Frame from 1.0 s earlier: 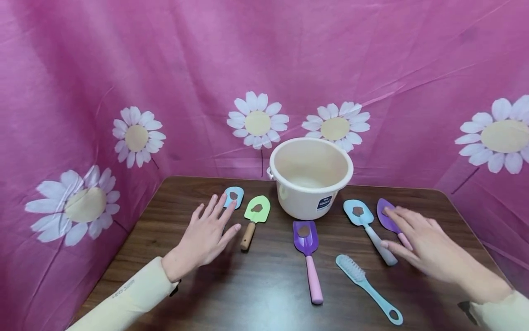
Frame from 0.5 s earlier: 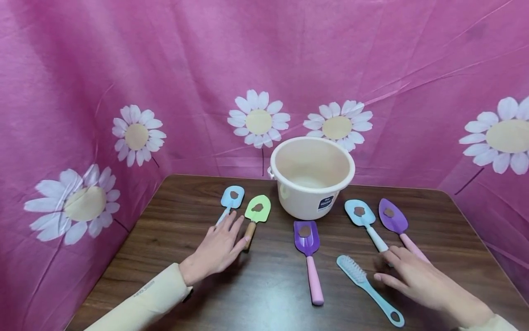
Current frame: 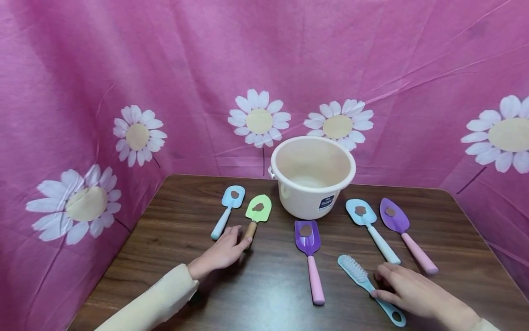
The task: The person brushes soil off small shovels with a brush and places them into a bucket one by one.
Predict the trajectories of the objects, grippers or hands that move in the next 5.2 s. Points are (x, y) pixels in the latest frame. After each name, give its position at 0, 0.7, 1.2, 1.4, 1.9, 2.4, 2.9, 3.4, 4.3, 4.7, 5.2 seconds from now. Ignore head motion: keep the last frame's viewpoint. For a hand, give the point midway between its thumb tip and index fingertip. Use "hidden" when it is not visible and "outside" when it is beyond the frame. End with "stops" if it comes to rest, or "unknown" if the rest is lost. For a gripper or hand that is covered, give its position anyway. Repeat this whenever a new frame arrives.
green shovel with wooden handle: (255, 220) (256, 220) (255, 219) (255, 220) (254, 220) (254, 219) (256, 218) (257, 220) (268, 244) (269, 247) (272, 252)
light blue brush: (369, 288) (370, 288) (369, 286) (367, 287) (368, 283) (370, 269) (364, 254) (365, 247) (336, 228) (310, 230) (288, 241)
left hand: (249, 235) (252, 240) (254, 239) (254, 239) (255, 235) (260, 228) (263, 227) (265, 227) (280, 258) (283, 264) (288, 269)
right hand: (382, 292) (385, 298) (386, 303) (383, 302) (384, 296) (381, 277) (368, 256) (369, 249) (343, 239) (315, 240) (297, 249)

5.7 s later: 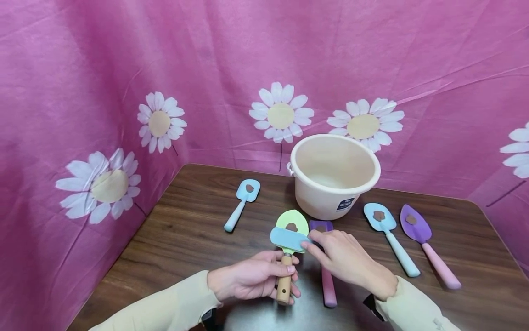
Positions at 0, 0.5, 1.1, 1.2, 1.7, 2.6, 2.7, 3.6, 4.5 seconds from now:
green shovel with wooden handle: (288, 253) (292, 254) (294, 256) (294, 255) (292, 256) (292, 262) (293, 264) (291, 265) (284, 260)
light blue brush: (303, 243) (308, 244) (313, 241) (312, 240) (311, 233) (316, 223) (317, 219) (313, 232) (309, 246)
left hand: (303, 270) (306, 270) (308, 278) (307, 277) (305, 277) (305, 284) (306, 285) (304, 287) (298, 278)
right hand: (312, 252) (318, 255) (323, 251) (322, 250) (320, 243) (325, 232) (326, 230) (322, 240) (320, 255)

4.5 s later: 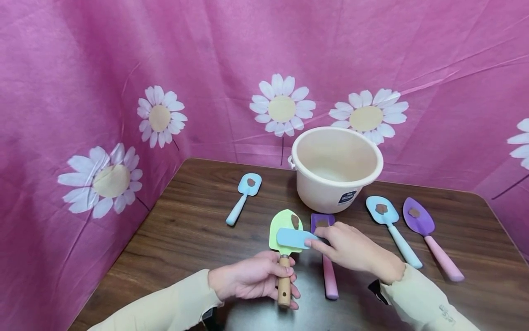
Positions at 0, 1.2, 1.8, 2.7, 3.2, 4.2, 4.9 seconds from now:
green shovel with wooden handle: (285, 254) (284, 256) (291, 262) (291, 247) (293, 247) (292, 242) (293, 242)
light blue brush: (310, 240) (301, 244) (315, 225) (311, 232) (312, 229) (309, 232) (321, 206)
left hand: (299, 272) (299, 275) (303, 282) (305, 259) (308, 269) (307, 263) (307, 262)
right hand: (321, 249) (313, 253) (324, 236) (325, 242) (324, 238) (323, 241) (330, 218)

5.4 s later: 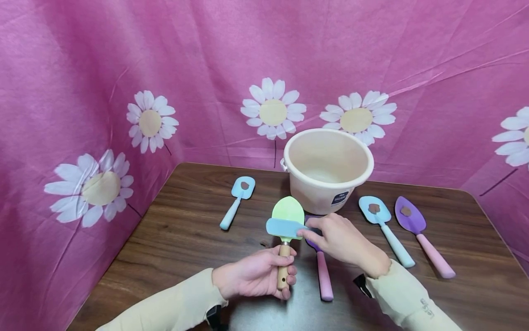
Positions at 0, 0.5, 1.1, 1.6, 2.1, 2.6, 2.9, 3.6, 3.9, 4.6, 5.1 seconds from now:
light blue brush: (301, 231) (311, 211) (298, 231) (310, 218) (307, 215) (301, 233) (307, 225) (309, 214) (299, 239) (310, 222) (310, 214)
left hand: (300, 260) (299, 267) (297, 262) (297, 269) (298, 267) (299, 266) (299, 271) (295, 269) (295, 266) (295, 275) (294, 273)
right hand: (313, 239) (321, 220) (310, 239) (319, 228) (318, 226) (314, 242) (321, 233) (319, 226) (311, 246) (320, 231) (321, 226)

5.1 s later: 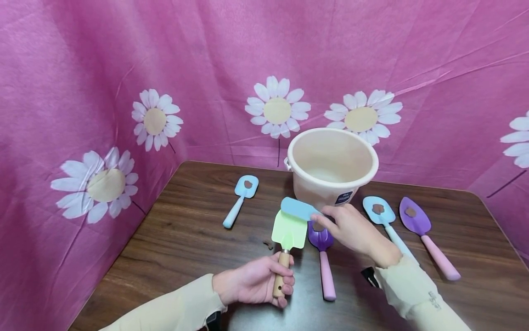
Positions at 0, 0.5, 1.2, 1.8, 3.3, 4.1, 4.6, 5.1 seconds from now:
green shovel with wooden handle: (287, 248) (285, 248) (288, 249) (287, 248) (283, 249) (275, 237) (276, 236) (283, 243)
light blue brush: (313, 213) (303, 238) (312, 219) (308, 223) (316, 209) (326, 205) (319, 211) (303, 234)
left hand: (297, 273) (297, 270) (298, 274) (298, 272) (295, 273) (288, 257) (287, 252) (296, 264)
right hand: (325, 225) (316, 247) (324, 230) (322, 233) (329, 221) (339, 217) (332, 223) (316, 242)

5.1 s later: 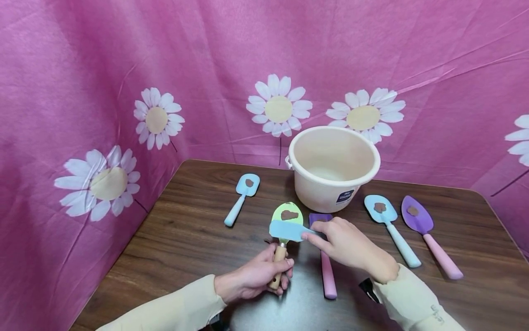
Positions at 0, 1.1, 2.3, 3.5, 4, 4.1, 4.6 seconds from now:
light blue brush: (303, 234) (309, 219) (312, 202) (306, 222) (311, 211) (305, 218) (300, 235)
left hand: (296, 263) (299, 270) (300, 270) (298, 271) (301, 272) (301, 270) (302, 268)
right hand: (316, 242) (318, 228) (323, 213) (319, 230) (321, 222) (318, 228) (311, 242)

